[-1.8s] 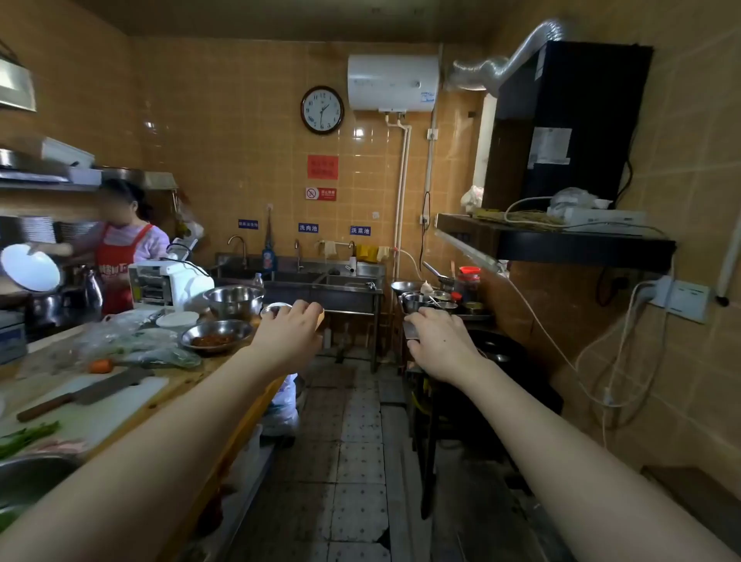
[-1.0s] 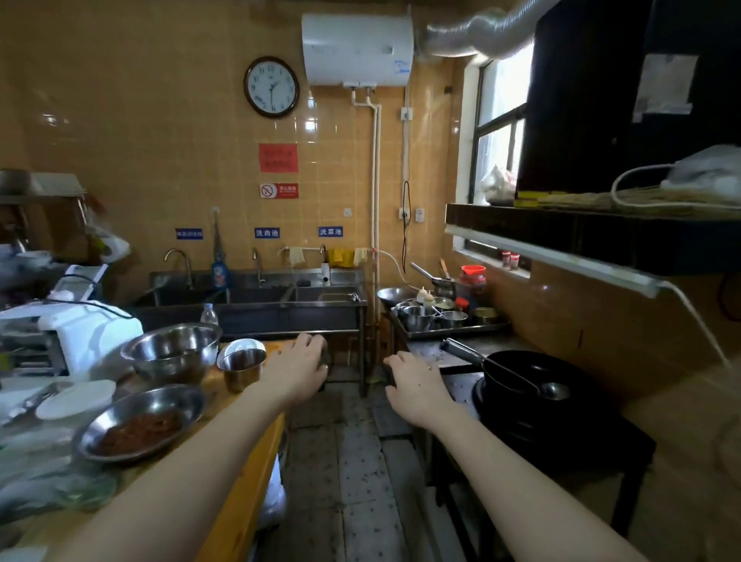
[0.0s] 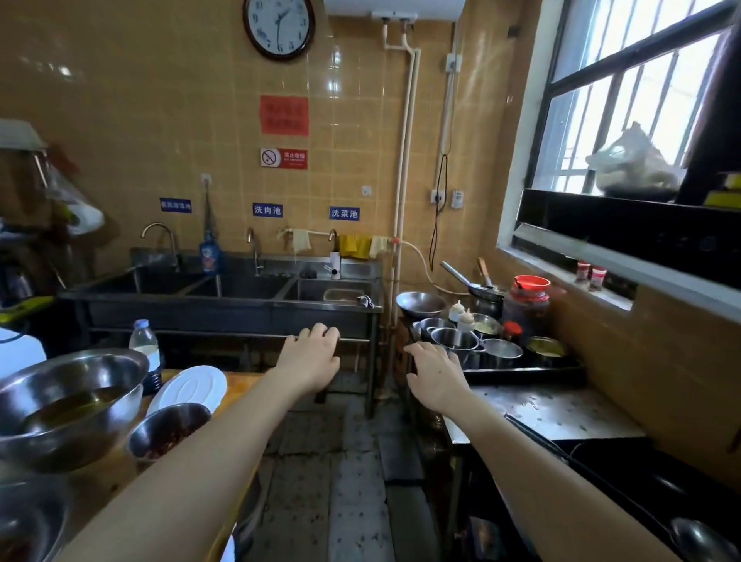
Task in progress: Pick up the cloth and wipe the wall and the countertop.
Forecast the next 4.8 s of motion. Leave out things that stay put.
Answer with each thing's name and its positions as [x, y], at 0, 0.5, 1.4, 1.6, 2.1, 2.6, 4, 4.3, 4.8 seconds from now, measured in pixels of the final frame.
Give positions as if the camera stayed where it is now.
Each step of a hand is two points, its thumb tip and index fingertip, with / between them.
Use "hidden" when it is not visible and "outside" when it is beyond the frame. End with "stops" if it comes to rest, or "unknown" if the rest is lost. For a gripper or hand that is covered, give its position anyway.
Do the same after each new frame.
gray cleaning cloth: [365, 301] [365, 301] [365, 301] [365, 301] [365, 301] [363, 300] [479, 307] [497, 321] [517, 340]
left hand: [337, 354]/[336, 336] [330, 296]/[330, 286] [337, 276]/[338, 273] [339, 279]/[339, 277] [334, 289]/[334, 287] [338, 288]/[340, 288] [458, 290]/[464, 289] [480, 302]/[488, 301] [509, 311]/[519, 310]
right hand: [412, 371]/[405, 343] [378, 308]/[375, 291] [372, 287]/[371, 279] [373, 285]/[374, 280] [361, 288]/[358, 287] [364, 302]/[365, 295] [470, 308]/[479, 306] [489, 320]/[499, 317] [507, 338]/[519, 335]

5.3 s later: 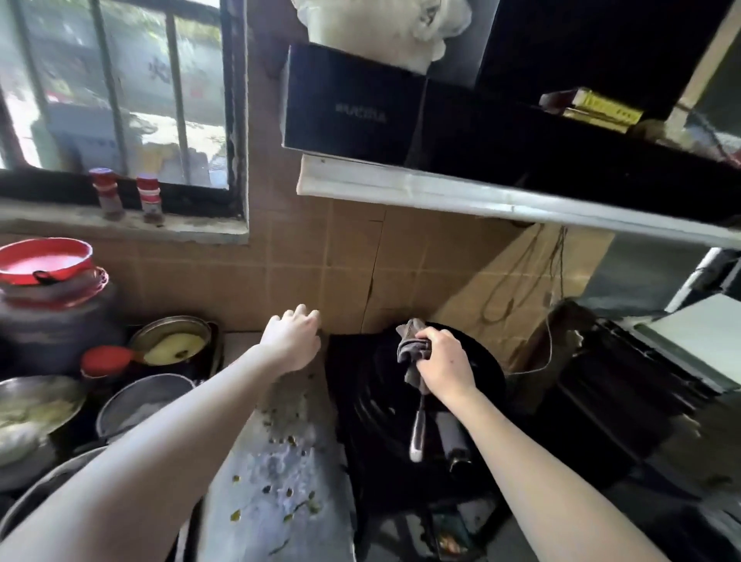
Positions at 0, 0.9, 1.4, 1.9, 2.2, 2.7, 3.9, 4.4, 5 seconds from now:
gray cleaning cloth: [412, 346] [363, 328] [354, 307] [345, 291] [334, 280] [326, 203] [329, 228] [355, 218] [346, 310]
left hand: [313, 333]/[310, 322] [280, 326]/[276, 315] [305, 319]/[296, 308] [319, 316]/[313, 308] [318, 307]/[309, 296] [310, 305]/[299, 296] [320, 298]/[313, 288] [324, 315]/[315, 306] [314, 342]/[304, 337]
right hand: [426, 357]/[416, 337] [379, 333]/[365, 322] [372, 312]/[355, 303] [358, 290]/[342, 284] [352, 279]/[343, 278] [350, 213]/[338, 201] [351, 235]/[335, 225] [377, 227]/[362, 211] [360, 305]/[348, 306]

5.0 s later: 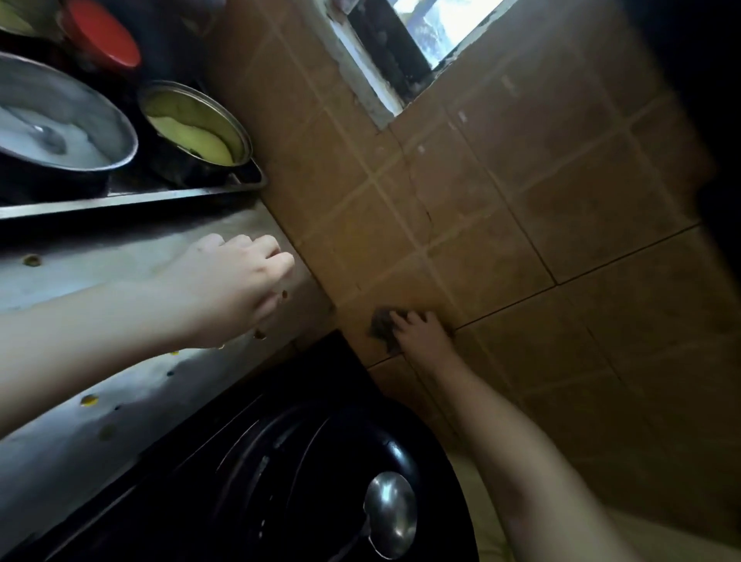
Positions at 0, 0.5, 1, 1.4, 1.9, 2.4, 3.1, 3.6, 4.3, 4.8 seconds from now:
gray cleaning cloth: [386, 326] [445, 242] [440, 368] [486, 362] [542, 287] [442, 413] [611, 307] [566, 398] [570, 424] [634, 427]
left hand: [291, 289]/[293, 269] [306, 273]/[306, 257] [340, 323]/[344, 301] [398, 365]/[395, 333] [450, 407]/[441, 373] [429, 416]/[420, 387] [501, 426]/[491, 383] [526, 453]/[516, 406] [543, 462]/[530, 424] [541, 473]/[521, 435]
right hand: [405, 339]/[392, 324] [466, 283]/[462, 243] [468, 385]/[446, 362] [517, 386]/[503, 351] [558, 326]/[554, 294] [458, 421]/[452, 417] [622, 348]/[628, 311] [602, 427]/[577, 397] [596, 457]/[580, 422] [665, 477]/[658, 433]

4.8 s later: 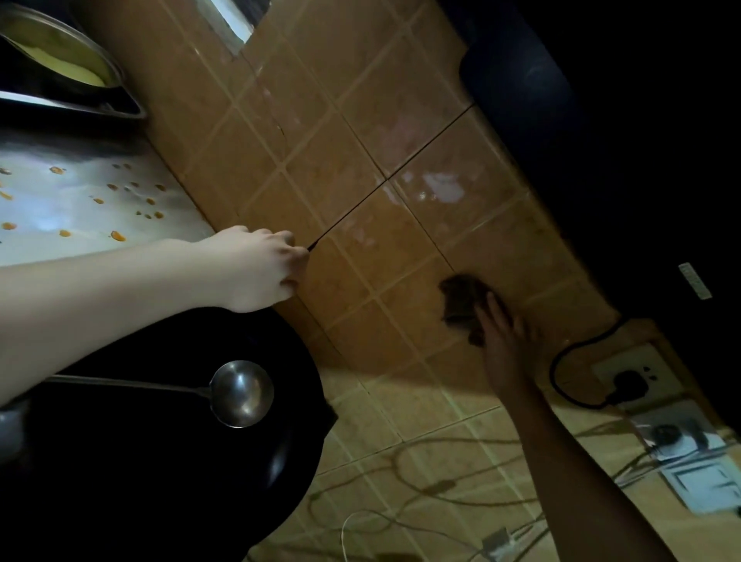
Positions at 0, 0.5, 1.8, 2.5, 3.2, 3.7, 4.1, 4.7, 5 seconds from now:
gray cleaning cloth: [462, 302] [409, 345] [375, 381] [345, 262] [285, 235] [211, 279] [242, 465] outside outside
left hand: [308, 279]/[305, 262] [331, 305]/[330, 286] [274, 324]/[274, 306] [187, 247]/[185, 230] outside [97, 191]/[118, 187] [212, 328]/[233, 317] outside outside
right hand: [487, 342]/[479, 304] [434, 368]/[421, 345] [389, 391]/[387, 379] [363, 274]/[352, 260] [310, 256]/[300, 233] [245, 329]/[235, 282] [262, 521]/[270, 458] outside outside

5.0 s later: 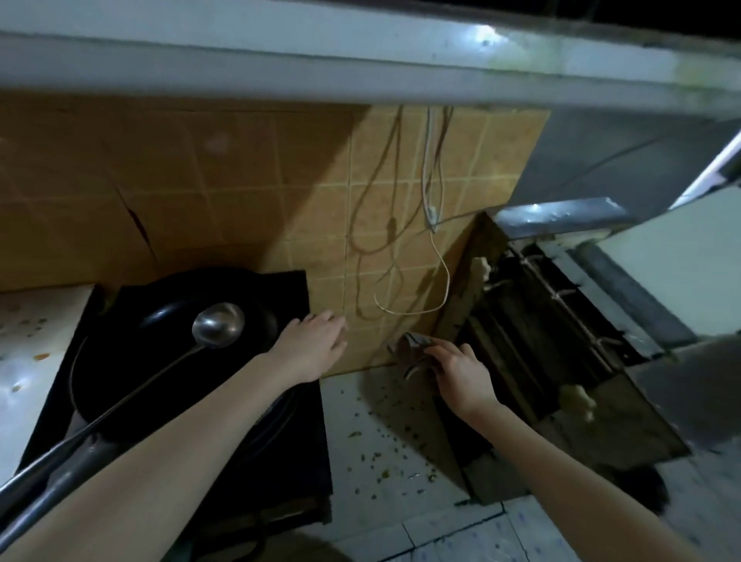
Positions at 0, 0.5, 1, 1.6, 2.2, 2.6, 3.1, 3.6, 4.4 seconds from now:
gray cleaning cloth: [413, 352] [468, 372] [480, 367] [429, 408] [401, 409] [371, 402] [350, 391] [339, 398] [377, 377]
left hand: [349, 337]/[345, 332] [381, 355]/[376, 346] [405, 377]/[399, 368] [395, 411]/[391, 403] [369, 423]/[366, 413] [353, 429]/[351, 421] [342, 427]/[338, 420] [340, 427]/[336, 420] [348, 429]/[344, 422]
right hand: [438, 366]/[424, 350] [491, 380]/[475, 363] [496, 367]/[482, 355] [444, 413]/[434, 402] [407, 412]/[403, 408] [379, 402]/[375, 399] [358, 393]/[352, 387] [347, 404]/[339, 399] [379, 386]/[377, 383]

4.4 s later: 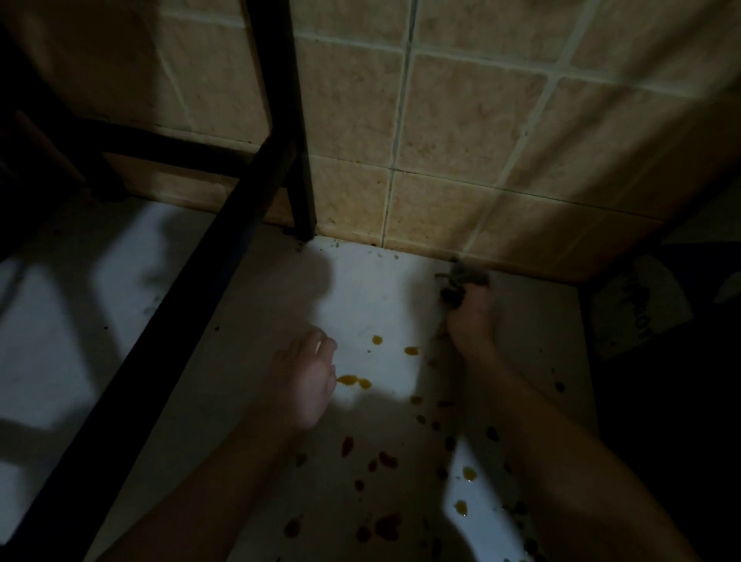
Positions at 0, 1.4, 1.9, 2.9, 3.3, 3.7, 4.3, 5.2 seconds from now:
gray cleaning cloth: [461, 282] [519, 334] [339, 359] [525, 405] [549, 393] [444, 377] [370, 401] [467, 468]
left hand: [334, 361]/[337, 341] [326, 379]/[327, 365] [309, 376]/[312, 359] [352, 383]/[353, 363] [342, 383]/[343, 363] [304, 394]/[306, 378] [300, 447]/[308, 407] [340, 460]/[347, 424]
right hand: [459, 302]/[455, 295] [525, 359]/[519, 346] [355, 388]/[345, 369] [539, 445]/[528, 414] [574, 425]/[561, 404] [450, 401]/[442, 391] [395, 431]/[383, 405] [477, 510]/[465, 475]

